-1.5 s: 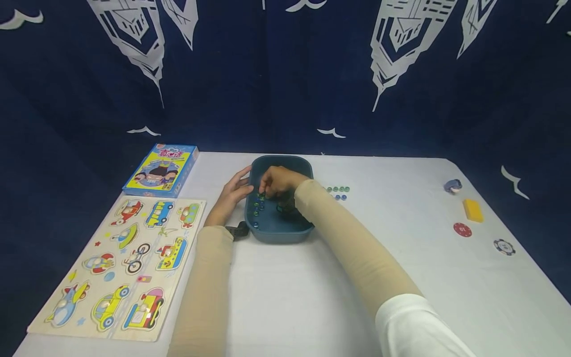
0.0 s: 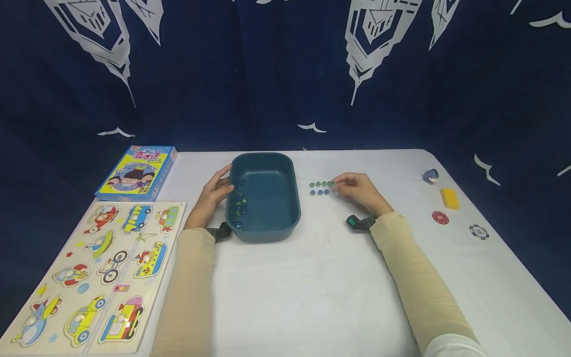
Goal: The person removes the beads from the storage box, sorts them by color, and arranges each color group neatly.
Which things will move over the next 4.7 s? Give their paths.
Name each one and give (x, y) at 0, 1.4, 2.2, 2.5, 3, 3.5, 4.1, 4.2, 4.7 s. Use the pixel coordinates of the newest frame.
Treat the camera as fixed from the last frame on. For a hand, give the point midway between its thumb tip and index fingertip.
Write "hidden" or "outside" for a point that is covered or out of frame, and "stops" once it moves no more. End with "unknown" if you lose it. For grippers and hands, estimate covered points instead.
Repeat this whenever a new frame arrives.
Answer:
blue glass bead: hidden hidden hidden (243, 183) (251, 162) (318, 161) (342, 190) stops
right hand: (340, 186) (295, 162) (249, 181) (249, 183) (257, 162) (325, 163) (350, 190) stops

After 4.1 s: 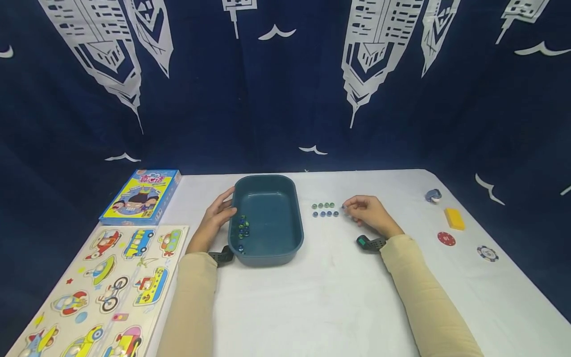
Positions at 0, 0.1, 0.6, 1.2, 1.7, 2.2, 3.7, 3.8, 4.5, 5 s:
green glass bead: hidden hidden hidden hidden hidden (244, 217) (332, 179) (338, 181) (338, 202) (337, 202)
right hand: (351, 209) (351, 211) (351, 208) (308, 195) (260, 208) (249, 216) (338, 181) (343, 183) (345, 200) (343, 202)

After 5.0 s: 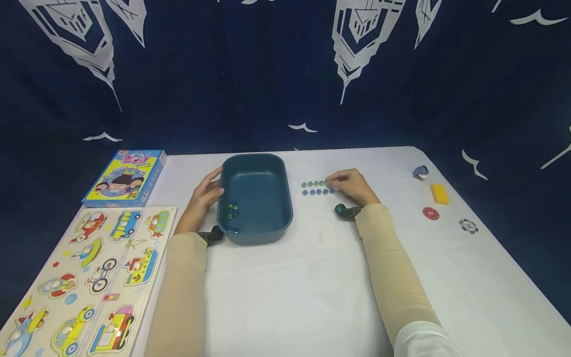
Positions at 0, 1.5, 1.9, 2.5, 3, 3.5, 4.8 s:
blue glass bead: hidden hidden hidden (233, 200) (261, 171) (322, 173) (339, 189)
right hand: (334, 182) (250, 185) (242, 196) (242, 199) (268, 174) (329, 174) (346, 187)

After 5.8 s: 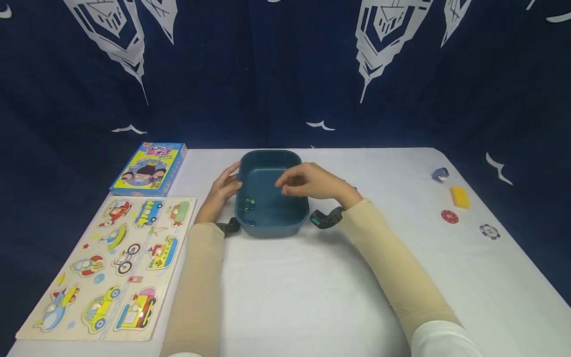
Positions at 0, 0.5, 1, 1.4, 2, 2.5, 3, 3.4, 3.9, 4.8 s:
green glass bead: hidden hidden (249, 203) (256, 193) (311, 166) (352, 170) (350, 181) stops
right hand: (286, 190) (262, 192) (259, 203) (264, 195) (316, 168) (358, 170) (358, 180) (357, 180) (356, 178) (274, 188)

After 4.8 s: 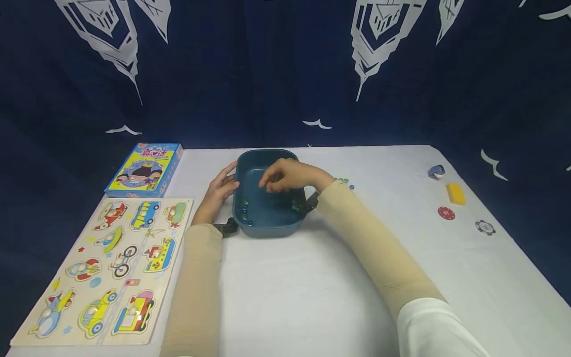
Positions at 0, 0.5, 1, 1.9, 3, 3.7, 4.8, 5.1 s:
green glass bead: (245, 203) (245, 201) (250, 193) (348, 164) (353, 180) stops
right hand: (272, 188) (253, 200) (257, 194) (352, 165) (360, 181) (360, 169) (257, 202) (254, 207)

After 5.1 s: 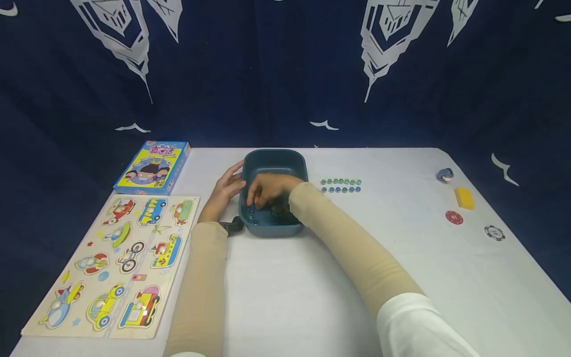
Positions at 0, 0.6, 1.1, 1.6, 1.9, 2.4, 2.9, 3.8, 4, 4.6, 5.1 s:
blue glass bead: (252, 207) (263, 190) (308, 174) (362, 174) (367, 184) (366, 189) stops
right hand: (260, 207) (270, 192) (315, 177) (366, 175) (373, 183) (372, 188) (375, 178) (294, 184) (275, 190) (261, 215) (266, 214)

